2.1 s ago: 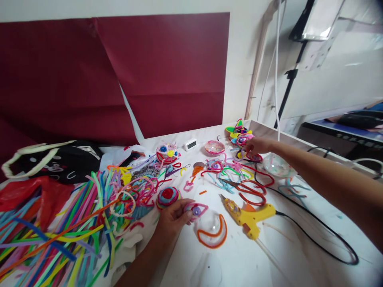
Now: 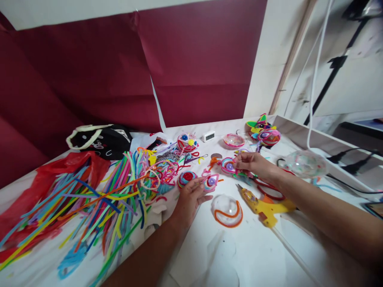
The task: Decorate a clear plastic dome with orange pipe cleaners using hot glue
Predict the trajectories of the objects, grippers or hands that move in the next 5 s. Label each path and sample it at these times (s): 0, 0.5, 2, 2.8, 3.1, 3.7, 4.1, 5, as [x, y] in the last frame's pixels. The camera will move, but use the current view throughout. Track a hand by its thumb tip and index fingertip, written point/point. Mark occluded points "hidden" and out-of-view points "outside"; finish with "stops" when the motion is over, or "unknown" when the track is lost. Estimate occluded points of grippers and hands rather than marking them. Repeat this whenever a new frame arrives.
light pink pipe cleaner eye: [211, 181] [210, 180] [216, 189] [216, 190] [217, 193] [217, 201] stops
magenta pipe cleaner eye: [229, 166] [226, 171] [237, 162] [255, 162] [253, 181] [253, 182] [247, 180] [245, 180]
left hand: [207, 185]/[205, 180] [207, 186]/[204, 178] [211, 188]/[208, 185] [211, 189]/[208, 186] [211, 191]/[210, 188] [212, 196]/[212, 194] [213, 196]/[214, 196] [213, 199]/[216, 198]
right hand: [232, 166]/[236, 166] [230, 173]/[235, 172] [234, 163]/[240, 163] [260, 170]/[259, 156] [257, 190]/[256, 182] [255, 189]/[255, 183] [261, 184]/[261, 171] [254, 229]/[238, 225]

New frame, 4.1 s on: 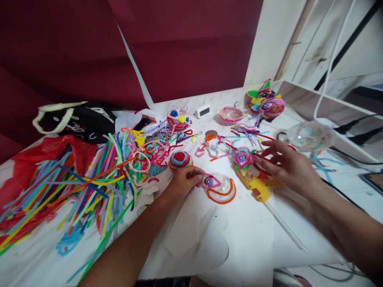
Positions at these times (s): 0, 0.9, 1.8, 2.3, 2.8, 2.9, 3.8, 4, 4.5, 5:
light pink pipe cleaner eye: [210, 182] [211, 182] [211, 183] [212, 183] [213, 184] [214, 184] [214, 185] [214, 185] [216, 189] [218, 189]
clear dome with orange pipe cleaner: [221, 188] [221, 190] [219, 191] [220, 190] [220, 191] [220, 191] [221, 193] [221, 193] [224, 198] [226, 198]
left hand: [204, 177]/[205, 175] [205, 179]/[208, 178] [206, 180]/[208, 178] [207, 180]/[209, 180] [208, 181]/[212, 179] [207, 181]/[213, 180] [210, 181]/[212, 181] [210, 182]/[213, 182] [211, 187]/[213, 185] [216, 187]/[215, 183]
right hand: [256, 162]/[258, 148] [245, 208]/[229, 205] [238, 205]/[221, 197] [240, 204]/[225, 195] [242, 206]/[226, 197] [242, 207]/[225, 197] [247, 207]/[226, 198] [247, 205]/[228, 198] [253, 209]/[229, 199] [254, 213]/[233, 206]

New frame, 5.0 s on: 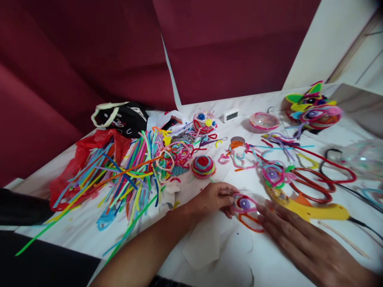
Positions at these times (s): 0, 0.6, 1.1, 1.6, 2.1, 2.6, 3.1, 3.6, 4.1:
light pink pipe cleaner eye: [244, 203] [252, 202] [254, 204] [259, 212] [254, 207] [247, 199] [245, 196] stops
clear dome with orange pipe cleaner: [252, 214] [256, 212] [259, 214] [262, 218] [259, 215] [251, 209] [248, 205] stops
left hand: [243, 201]/[240, 195] [244, 201]/[241, 193] [247, 201]/[243, 192] [249, 208]/[241, 197] [247, 204]/[237, 193] [243, 195]/[238, 189] [243, 192]/[238, 185] [244, 191]/[240, 184] [238, 190]/[244, 185]
right hand: [290, 243]/[262, 227] [282, 235]/[265, 222] [286, 239]/[270, 224] [300, 248]/[277, 234] [292, 246]/[274, 233] [281, 235]/[265, 224] [275, 232]/[260, 221] stops

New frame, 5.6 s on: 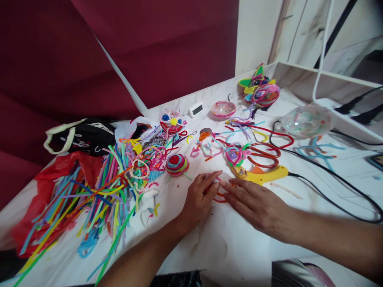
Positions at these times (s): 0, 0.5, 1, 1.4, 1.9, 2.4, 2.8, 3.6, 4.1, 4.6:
magenta pipe cleaner eye: [234, 154] [234, 154] [234, 154] [233, 154] [236, 155] [234, 166] [234, 165] [232, 171] [228, 171] [226, 169]
right hand: [237, 206]/[226, 197] [238, 206]/[226, 197] [246, 179]/[238, 169] [240, 162]/[232, 151] [237, 159]/[230, 150] [240, 169]/[241, 158] [241, 167]/[240, 156] [239, 175]/[236, 163] [230, 173]/[229, 167] [236, 166]/[229, 169]

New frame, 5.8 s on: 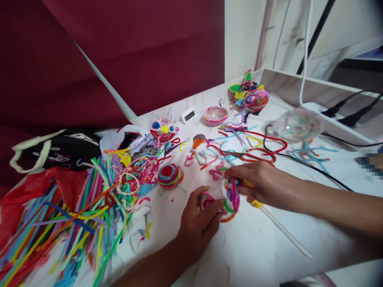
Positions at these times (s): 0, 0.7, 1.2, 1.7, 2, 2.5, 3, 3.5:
light pink pipe cleaner eye: [207, 203] [207, 202] [203, 196] [201, 198] [198, 194] [198, 197] [218, 188] [232, 200]
magenta pipe cleaner eye: [232, 192] [237, 193] [248, 161] [255, 137] hidden hidden hidden [256, 159]
clear dome with orange pipe cleaner: [224, 207] [224, 207] [224, 207] [224, 207] [224, 207] [224, 207] [211, 197] [202, 182]
left hand: [214, 216]/[222, 202] [214, 218]/[223, 204] [212, 208]/[217, 190] [207, 200]/[208, 180] [202, 198]/[202, 178] [204, 203]/[184, 177] [216, 208]/[209, 184] [202, 193]/[196, 174]

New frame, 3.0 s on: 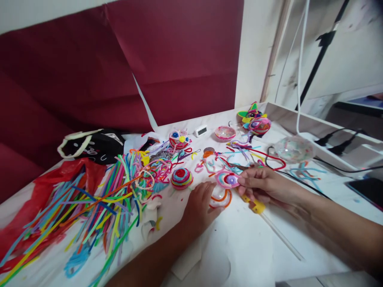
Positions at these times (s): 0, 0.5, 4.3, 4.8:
light pink pipe cleaner eye: [229, 179] [235, 191] [232, 212] [232, 212]
clear dome with orange pipe cleaner: [220, 195] [213, 183] stops
left hand: [222, 208]/[217, 186] [210, 195]/[206, 177] [203, 186]/[208, 183] [190, 227]/[192, 214]
right hand: [239, 182]/[240, 189] [248, 193]/[249, 199] unknown

